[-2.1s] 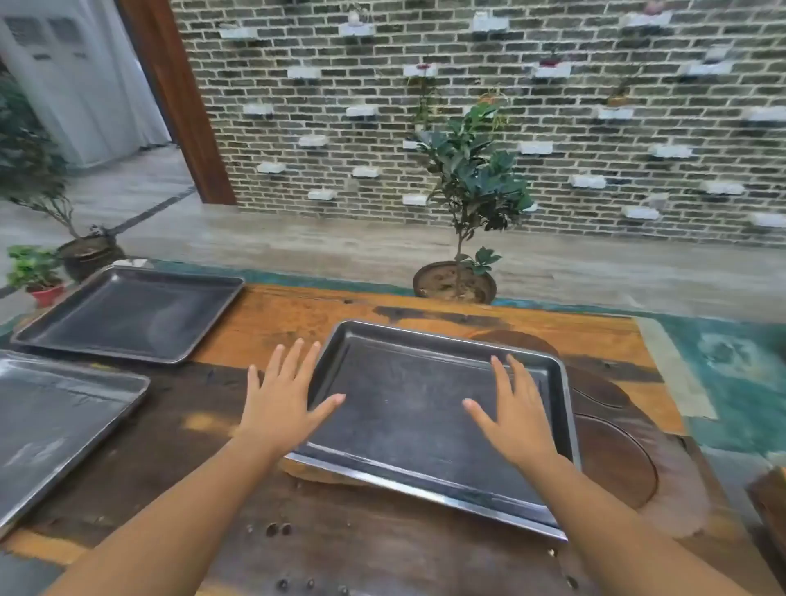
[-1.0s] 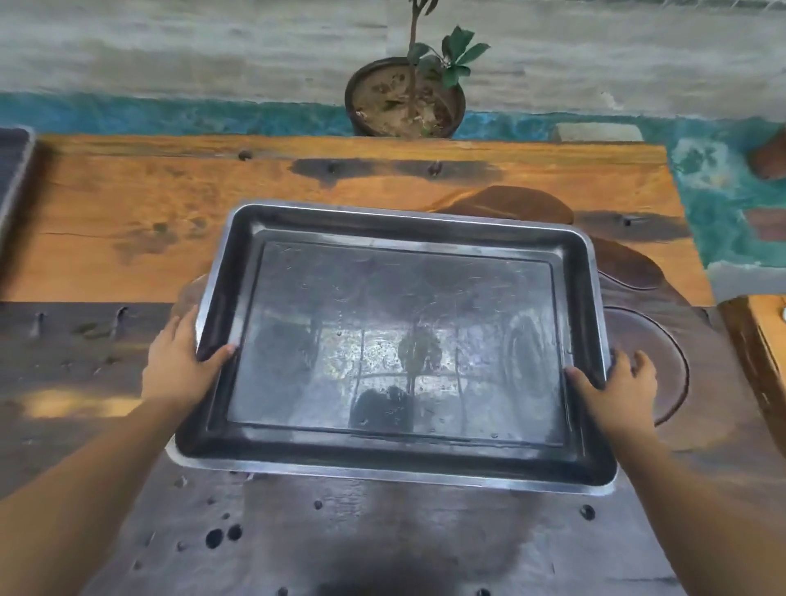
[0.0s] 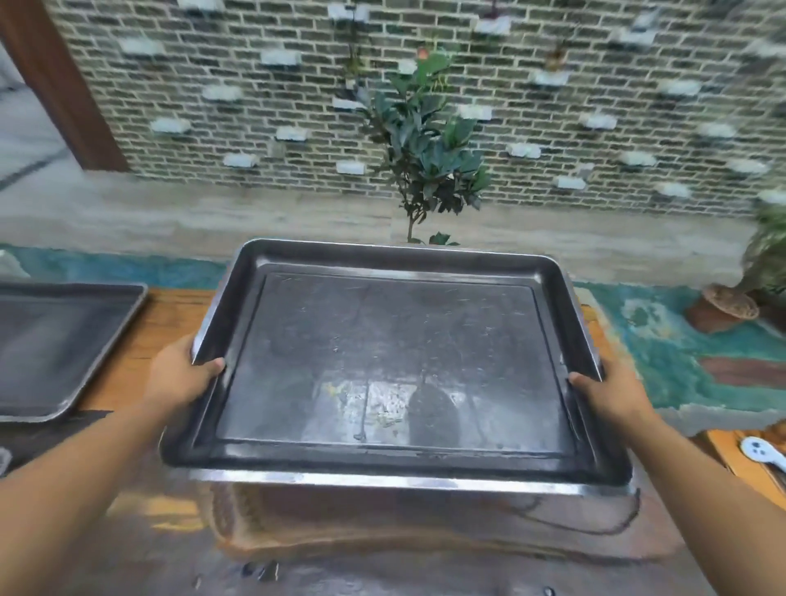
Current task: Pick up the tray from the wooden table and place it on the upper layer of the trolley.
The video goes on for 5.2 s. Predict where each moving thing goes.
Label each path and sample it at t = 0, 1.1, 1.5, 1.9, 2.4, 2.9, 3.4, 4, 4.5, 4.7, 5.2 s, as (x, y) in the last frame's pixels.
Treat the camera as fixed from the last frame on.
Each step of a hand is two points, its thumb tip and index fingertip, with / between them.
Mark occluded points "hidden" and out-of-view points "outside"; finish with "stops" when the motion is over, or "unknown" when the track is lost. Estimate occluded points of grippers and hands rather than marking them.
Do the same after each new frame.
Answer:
dark metal tray: (397, 362) outside outside hidden hidden hidden hidden hidden hidden hidden hidden
left hand: (223, 365)/(214, 355) outside unknown
right hand: (570, 378)/(577, 374) (269, 332)/(278, 324) outside outside outside outside unknown

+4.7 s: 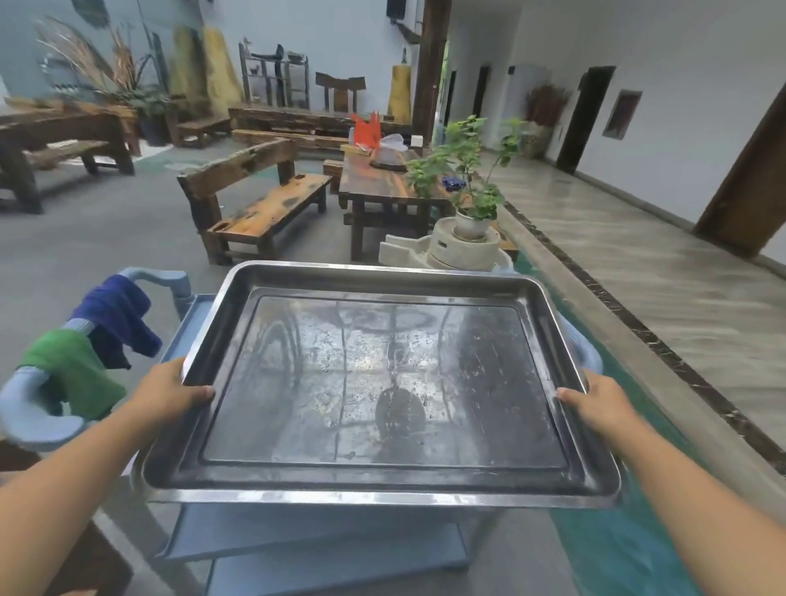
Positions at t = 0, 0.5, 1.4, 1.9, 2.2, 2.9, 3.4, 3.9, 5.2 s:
dark metal tray: (386, 381) (351, 363) (355, 369) (354, 363) (354, 352) (355, 351) (351, 348) (349, 345) (330, 338)
left hand: (214, 393)/(204, 377) (214, 380)/(202, 372) (229, 393)/(219, 388) (247, 386)/(236, 369) (326, 424)/(303, 401) (344, 425)/(313, 414) (352, 419)/(318, 421) (356, 413)/(322, 408) (420, 428)/(428, 406)
right hand: (557, 395)/(561, 394) (496, 371)/(503, 374) (473, 370)/(481, 371) (462, 366)/(476, 351) (410, 408)/(421, 399) (405, 411)/(415, 394) (409, 400)/(412, 381) (411, 394)/(412, 376) (503, 503)/(533, 503)

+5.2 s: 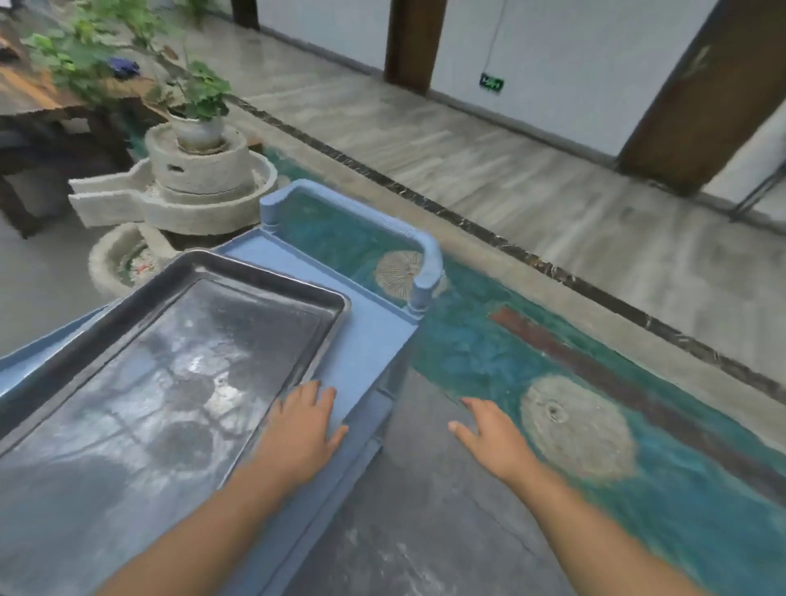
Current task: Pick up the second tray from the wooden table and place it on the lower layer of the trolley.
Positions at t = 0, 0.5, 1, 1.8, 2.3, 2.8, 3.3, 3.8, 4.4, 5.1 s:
left hand: (347, 422)/(334, 391) (615, 564)/(597, 516) outside unknown
right hand: (452, 423)/(464, 401) outside unknown

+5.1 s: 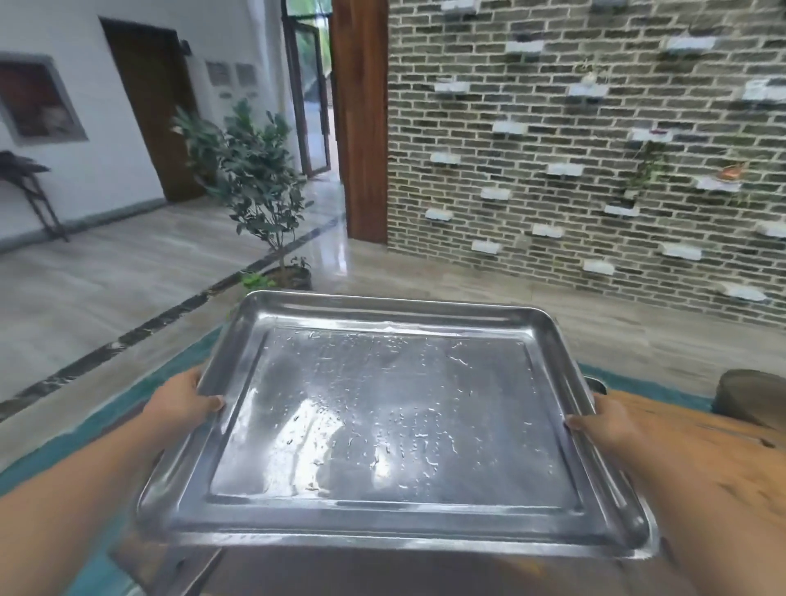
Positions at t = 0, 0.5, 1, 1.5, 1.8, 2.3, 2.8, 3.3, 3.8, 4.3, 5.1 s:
shiny wet steel tray: (397, 418) (196, 475) outside outside hidden hidden hidden hidden hidden hidden hidden
left hand: (222, 401)/(213, 384) outside unknown
right hand: (569, 424)/(576, 419) (388, 399)/(393, 391) (61, 485)/(63, 474) outside outside unknown

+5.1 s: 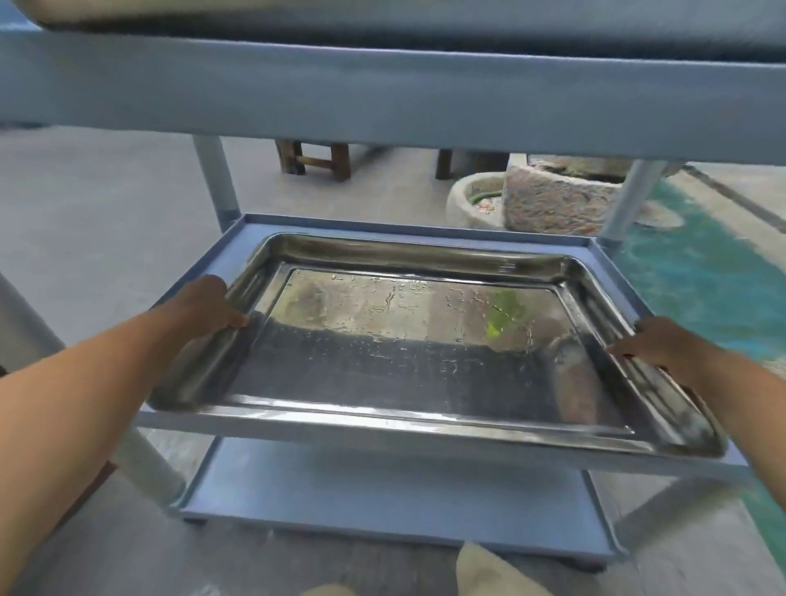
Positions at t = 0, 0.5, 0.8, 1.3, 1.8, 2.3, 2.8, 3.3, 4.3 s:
shiny wet steel tray: (424, 344) (423, 338) (420, 336) (416, 337) (409, 335) (396, 326) (391, 320) (395, 317) (372, 276)
left hand: (246, 323)/(217, 308) (258, 314)/(233, 290) (332, 342)/(314, 309) (338, 429)/(324, 385) (345, 421)/(309, 390) (365, 404)/(329, 379) (382, 396)/(339, 377) (388, 392)/(340, 382) (319, 367)/(302, 370)
right hand: (613, 354)/(630, 349) (603, 329)/(639, 310) (537, 361)/(554, 340) (495, 445)/(508, 393) (497, 429)/(506, 369) (502, 396)/(507, 349) (504, 377)/(510, 345) (506, 372)/(513, 344) (585, 404)/(586, 400)

